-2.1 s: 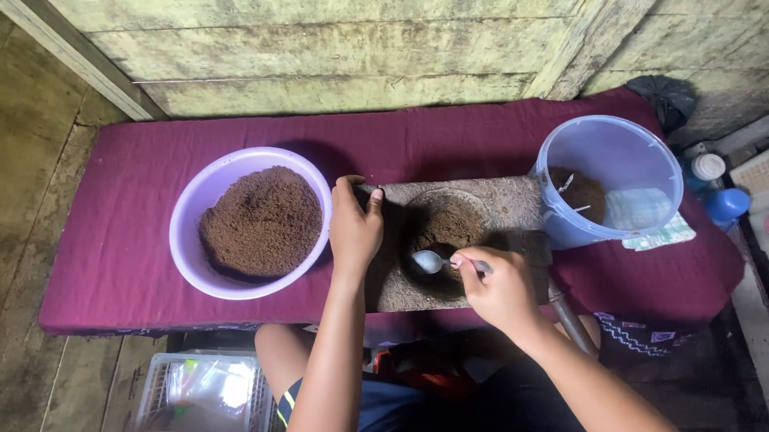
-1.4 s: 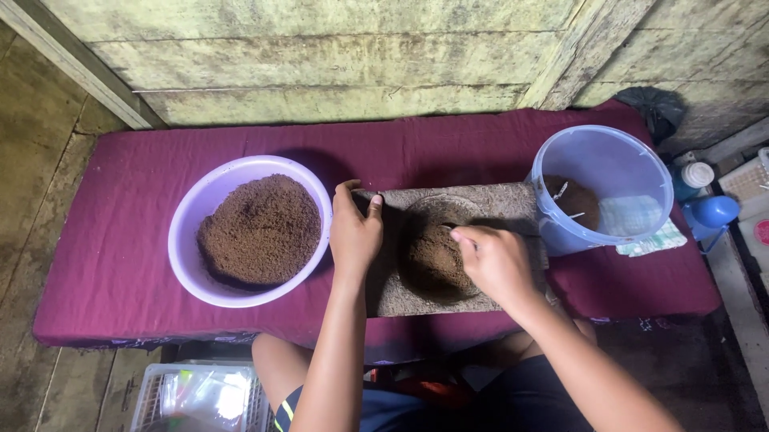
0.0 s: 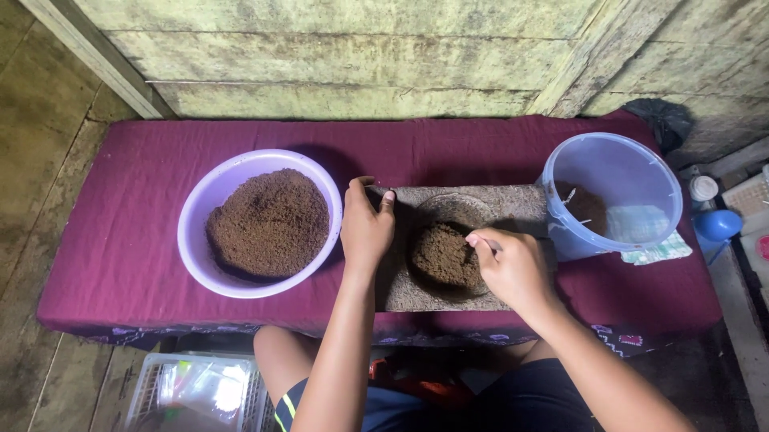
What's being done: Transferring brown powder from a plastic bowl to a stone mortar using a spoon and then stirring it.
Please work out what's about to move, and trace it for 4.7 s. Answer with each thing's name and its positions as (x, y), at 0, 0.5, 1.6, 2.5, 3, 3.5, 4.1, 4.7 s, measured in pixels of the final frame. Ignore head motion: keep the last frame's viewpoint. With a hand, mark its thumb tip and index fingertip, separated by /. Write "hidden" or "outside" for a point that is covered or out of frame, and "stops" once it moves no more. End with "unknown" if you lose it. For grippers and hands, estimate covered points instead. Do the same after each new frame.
metal spoon: (476, 244) (481, 240) (461, 252) (488, 256) (497, 239) (475, 256) (503, 223) (508, 206)
left hand: (390, 195)/(374, 182) (378, 187)/(379, 185) (371, 188)/(379, 184) (371, 189)/(379, 184) (371, 189)/(380, 186) (372, 189)/(380, 186) (370, 180)/(377, 180) (347, 159)/(353, 154)
right hand: (476, 241)/(465, 243) (492, 242)/(482, 240) (481, 248)/(466, 254) (505, 257)/(493, 258) (511, 243)/(501, 243) (484, 252)/(475, 260) (520, 203)/(503, 208) (526, 186)/(510, 196)

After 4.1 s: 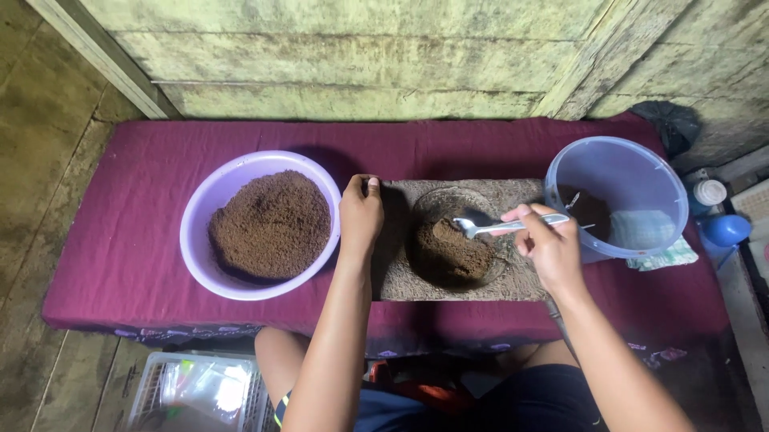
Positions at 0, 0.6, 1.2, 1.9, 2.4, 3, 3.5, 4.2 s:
metal spoon: (505, 226) (511, 209) (586, 183) (550, 165) (354, 166) (278, 199) (442, 166) (502, 209)
left hand: (371, 182)/(378, 181) (349, 161)/(355, 156) (417, 166)/(432, 152) (393, 164)/(431, 147) (173, 218)/(214, 177) (117, 251)/(172, 216) (261, 168)/(315, 146) (380, 172)/(374, 165)
right hand: (522, 206)/(505, 211) (528, 189)/(512, 199) (622, 158)/(602, 170) (583, 142)/(571, 152) (367, 144)/(359, 155) (285, 197)/(276, 198) (462, 160)/(446, 157) (513, 216)/(499, 212)

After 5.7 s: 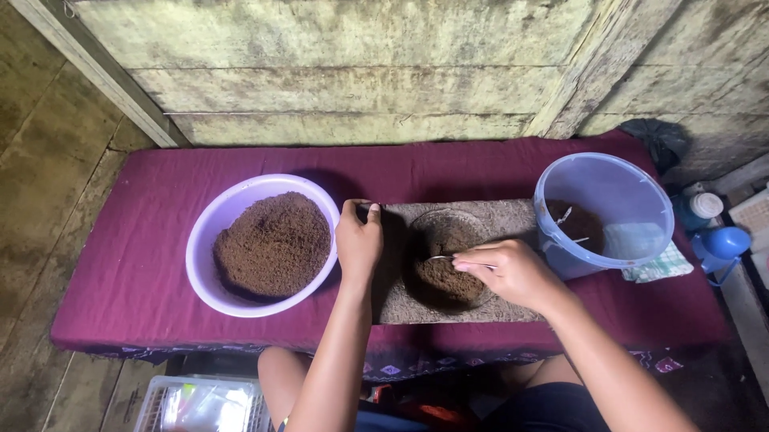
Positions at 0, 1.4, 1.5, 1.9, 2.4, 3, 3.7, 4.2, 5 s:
metal spoon: (453, 257) (484, 247) (491, 241) (476, 258) (461, 266) (482, 261) (481, 245) (473, 262) (479, 238)
right hand: (466, 264)/(456, 261) (493, 245)/(485, 247) (500, 247)/(494, 246) (472, 258)/(475, 276) (476, 274)/(459, 277) (482, 243)/(495, 263) (490, 233)/(477, 245) (484, 270)/(470, 268) (495, 241)/(481, 235)

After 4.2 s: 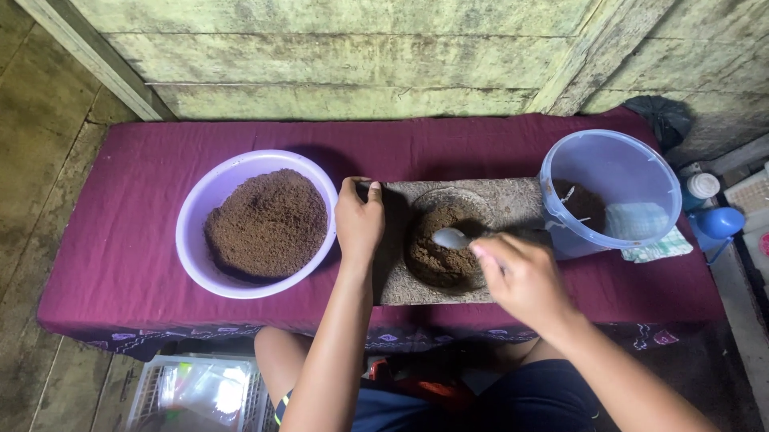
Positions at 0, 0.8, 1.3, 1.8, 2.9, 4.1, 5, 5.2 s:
metal spoon: (472, 244) (479, 219) (467, 225) (465, 241) (471, 221) (453, 239) (462, 227) (461, 234)
right hand: (483, 252)/(470, 249) (496, 222)/(482, 216) (464, 225)/(463, 239) (475, 233)/(470, 244) (479, 220)/(474, 227) (462, 240)/(459, 247) (480, 215)/(475, 227) (470, 226)/(466, 229)

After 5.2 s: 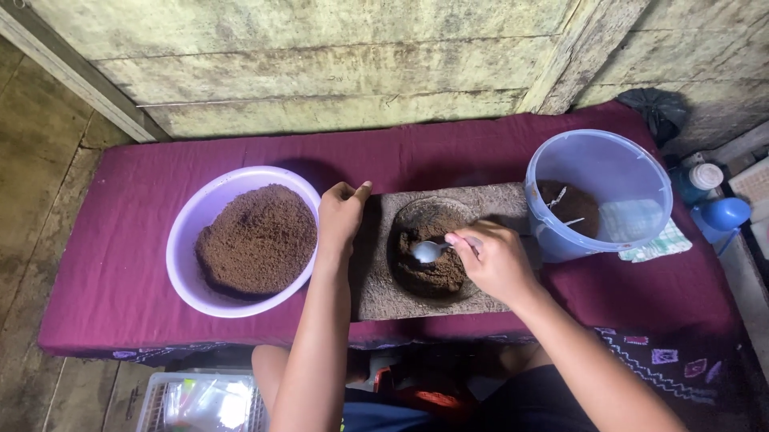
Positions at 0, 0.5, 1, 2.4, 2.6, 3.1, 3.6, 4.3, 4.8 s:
metal spoon: (447, 246) (444, 243) (450, 267) (449, 251) (440, 262) (471, 243) (477, 240) (489, 215) (555, 198)
left hand: (365, 191)/(363, 204) (365, 193)/(362, 204) (365, 193)/(363, 206) (367, 193)/(365, 205) (366, 193)/(364, 205) (369, 192)/(366, 204) (369, 190)/(368, 202) (356, 170)/(351, 178) (352, 181)/(379, 169)
right hand: (455, 237)/(452, 241) (460, 232)/(455, 244) (456, 246)/(461, 266) (463, 230)/(460, 249) (450, 240)/(447, 258) (480, 235)/(477, 247) (488, 219)/(479, 225) (509, 193)/(498, 199) (587, 177)/(575, 184)

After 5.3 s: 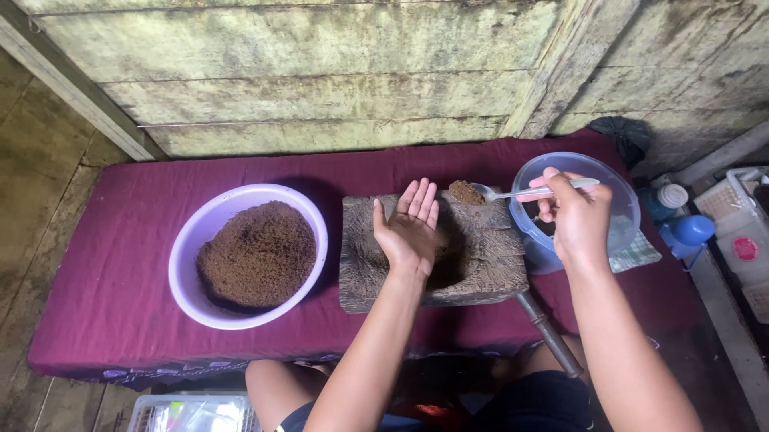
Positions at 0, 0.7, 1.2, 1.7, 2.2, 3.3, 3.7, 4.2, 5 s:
metal spoon: (524, 192) (339, 188) (263, 217) (387, 185) (499, 199) (445, 237) (444, 237) (427, 234) (457, 230)
left hand: (372, 199)/(415, 180) (187, 252)/(219, 217) (156, 292)/(178, 258) (238, 225)/(267, 194) (340, 187)/(368, 169) (353, 201)/(358, 206) stops
right hand: (548, 172)/(537, 180) (353, 164)/(345, 175) (266, 212)/(264, 217) (405, 165)/(392, 174) (525, 188)/(511, 191) (452, 243)/(451, 246) (451, 244)/(449, 245) (438, 242)/(428, 240) (464, 222)/(461, 233)

